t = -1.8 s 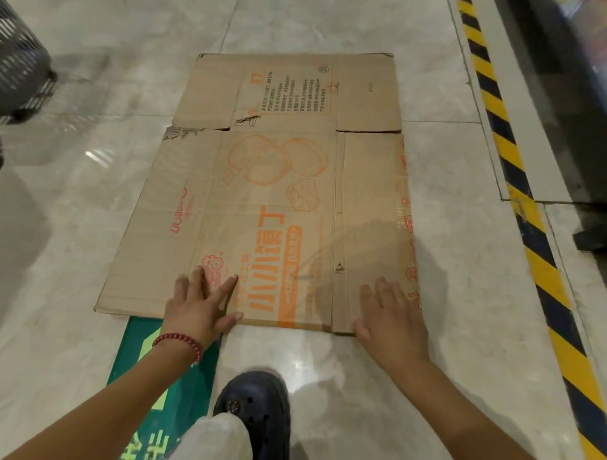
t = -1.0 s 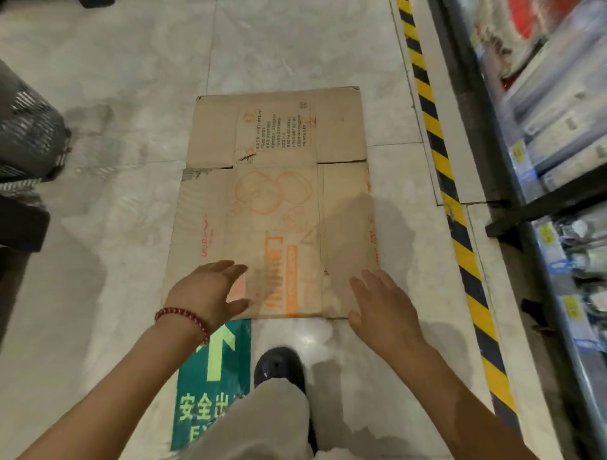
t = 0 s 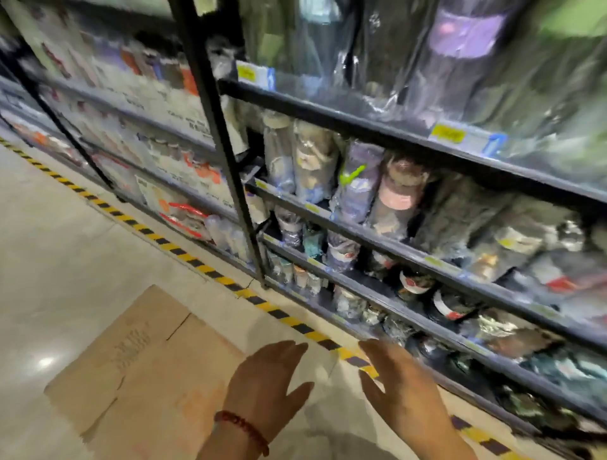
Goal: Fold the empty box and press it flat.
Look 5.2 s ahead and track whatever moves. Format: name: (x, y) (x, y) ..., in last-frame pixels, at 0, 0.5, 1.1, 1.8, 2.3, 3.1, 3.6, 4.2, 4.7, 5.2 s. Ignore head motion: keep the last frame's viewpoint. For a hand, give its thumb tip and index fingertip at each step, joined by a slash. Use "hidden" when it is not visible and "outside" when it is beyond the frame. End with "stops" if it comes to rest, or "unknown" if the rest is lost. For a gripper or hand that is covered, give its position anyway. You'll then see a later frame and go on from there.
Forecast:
left hand: (321, 365)/(319, 326) (356, 421)/(381, 374) outside outside outside outside outside outside outside outside
right hand: (359, 383)/(355, 357) outside outside outside outside outside outside outside outside outside

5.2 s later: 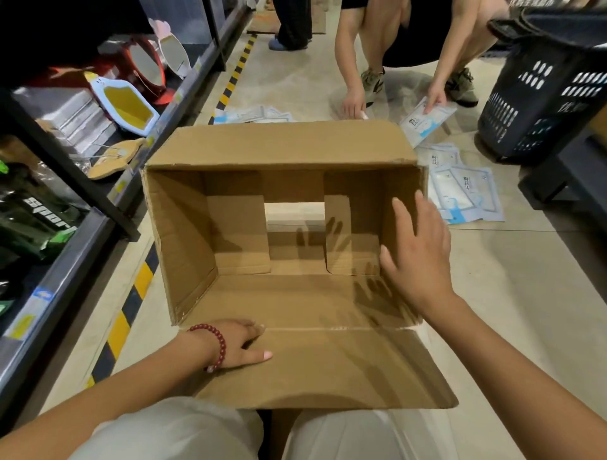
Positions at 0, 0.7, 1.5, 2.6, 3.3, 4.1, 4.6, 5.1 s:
yellow chicken cake cardboard box: (289, 251) (292, 276) (307, 253) (292, 247) (287, 247) (300, 245) (284, 246) (241, 234)
left hand: (273, 354)/(265, 326) (249, 259)/(269, 210) (263, 218)/(269, 173) (278, 255)/(295, 206) (185, 215)/(168, 212) (191, 216)/(182, 199) (178, 220)/(151, 205) (259, 232)/(250, 209)
right hand: (386, 244)/(398, 201) (396, 261)/(385, 232) (379, 261)/(385, 218) (360, 262)/(394, 215) (347, 243)/(373, 218) (368, 247)/(395, 219) (342, 244)/(368, 217) (291, 255)/(305, 221)

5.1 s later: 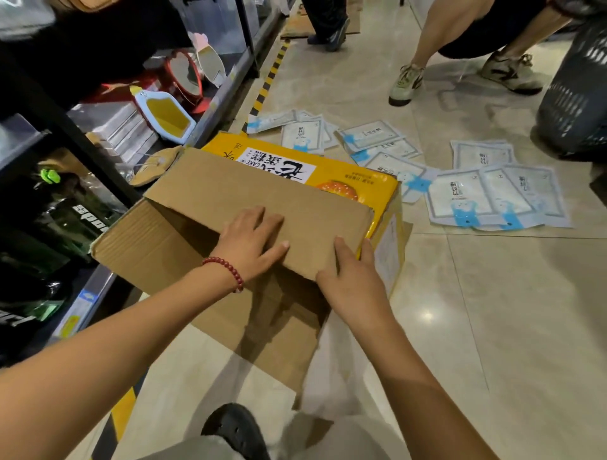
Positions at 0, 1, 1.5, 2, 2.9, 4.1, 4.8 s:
yellow chicken cake cardboard box: (270, 242) (282, 262) (316, 243) (318, 243) (308, 238) (328, 237) (325, 240)
left hand: (288, 241)/(280, 215) (279, 303)/(316, 260) (254, 243)/(287, 217) (311, 350)/(314, 249) (221, 333)/(280, 255) (253, 326)/(266, 255) (342, 303)/(343, 254)
right hand: (322, 266)/(338, 229) (375, 242)/(405, 229) (364, 281)/(392, 267) (365, 297)/(380, 297) (361, 277)/(381, 293) (393, 280)/(451, 236) (395, 309)/(393, 281)

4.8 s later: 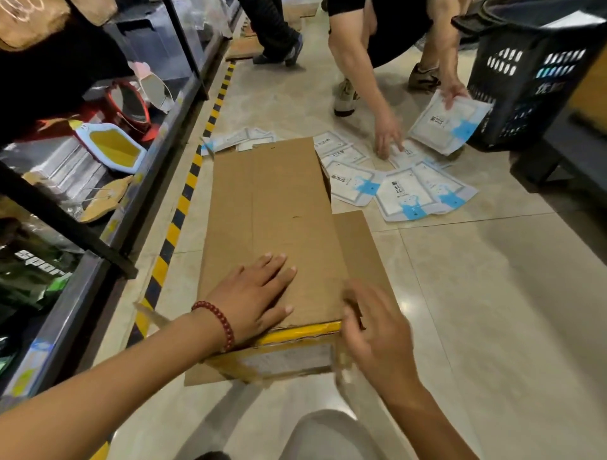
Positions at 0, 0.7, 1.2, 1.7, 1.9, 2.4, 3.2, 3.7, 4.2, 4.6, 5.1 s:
yellow chicken cake cardboard box: (277, 251) (275, 249) (273, 250) (273, 251) (270, 251) (271, 245) (248, 246) (239, 261) (237, 267) (239, 284) (233, 290)
left hand: (297, 306)/(298, 261) (296, 329)/(295, 258) (296, 328)/(295, 260) (298, 320)/(298, 253) (276, 329)/(279, 258) (247, 298)/(236, 269) (176, 259)/(172, 216) (269, 308)/(283, 275) (266, 316)/(279, 284) (260, 337)/(272, 304) (242, 329)/(239, 283)
right hand: (345, 303)/(341, 279) (334, 254)/(337, 234) (393, 276)/(424, 269) (320, 278)/(335, 246) (305, 291)/(322, 275) (307, 269)/(322, 249) (307, 290)/(325, 279) (315, 252)/(325, 239) (314, 183)/(342, 181) (339, 179)/(364, 172) (249, 267)/(252, 233)

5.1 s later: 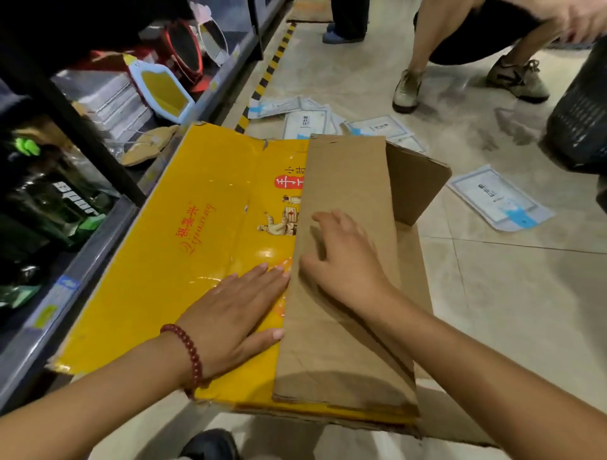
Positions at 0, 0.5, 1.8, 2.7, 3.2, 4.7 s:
yellow chicken cake cardboard box: (280, 275) (279, 336) (303, 359) (302, 360) (304, 357) hidden
left hand: (287, 324)/(287, 268) (196, 397)/(202, 336) (222, 439)/(205, 374) (209, 445)/(177, 377) (193, 403)/(177, 394) unknown
right hand: (303, 252)/(311, 213) (290, 345)/(299, 284) outside/(285, 417) outside outside unknown

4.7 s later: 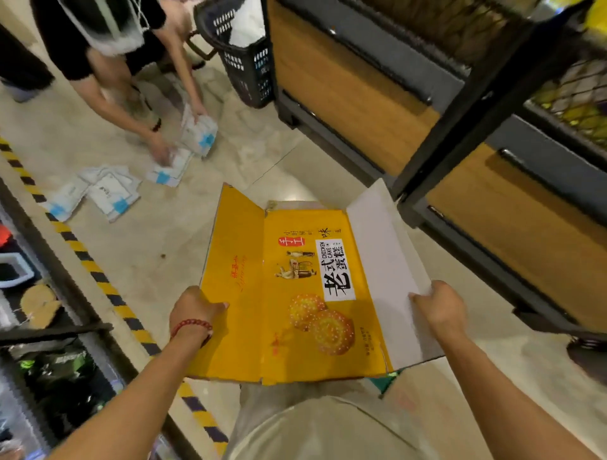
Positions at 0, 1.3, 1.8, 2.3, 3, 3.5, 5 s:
flattened brown cardboard box with orange print: (417, 403) (417, 403) (417, 403) (417, 403) (417, 403) (417, 403) outside
yellow chicken cake cardboard box: (313, 285) outside outside outside outside outside outside
left hand: (226, 299)/(205, 301) outside outside (463, 441)/(469, 435) (441, 413)/(448, 404) (419, 385)/(436, 368) outside
right hand: (413, 291)/(424, 296) outside outside outside outside outside outside

